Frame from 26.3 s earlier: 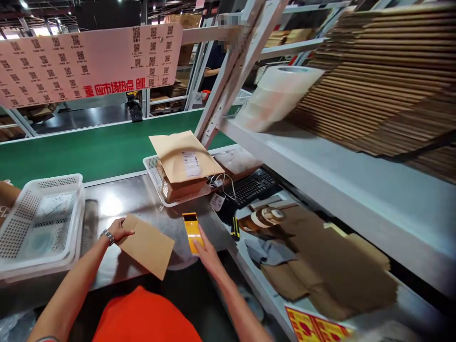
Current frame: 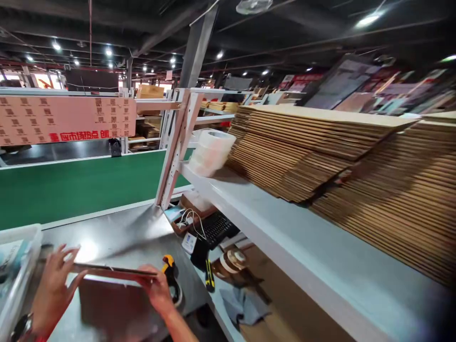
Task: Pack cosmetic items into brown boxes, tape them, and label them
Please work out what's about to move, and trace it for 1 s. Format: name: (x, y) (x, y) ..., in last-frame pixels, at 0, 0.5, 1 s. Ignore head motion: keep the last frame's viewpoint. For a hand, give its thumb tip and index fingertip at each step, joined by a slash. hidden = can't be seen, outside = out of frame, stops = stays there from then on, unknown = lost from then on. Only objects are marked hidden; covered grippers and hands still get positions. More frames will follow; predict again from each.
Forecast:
brown cardboard box: (110, 272) (119, 282) (100, 280)
left hand: (80, 271)/(75, 253) (79, 256)/(62, 251) (69, 286)/(71, 257)
right hand: (135, 280)/(139, 280) (155, 287)/(148, 286) (130, 263)/(126, 263)

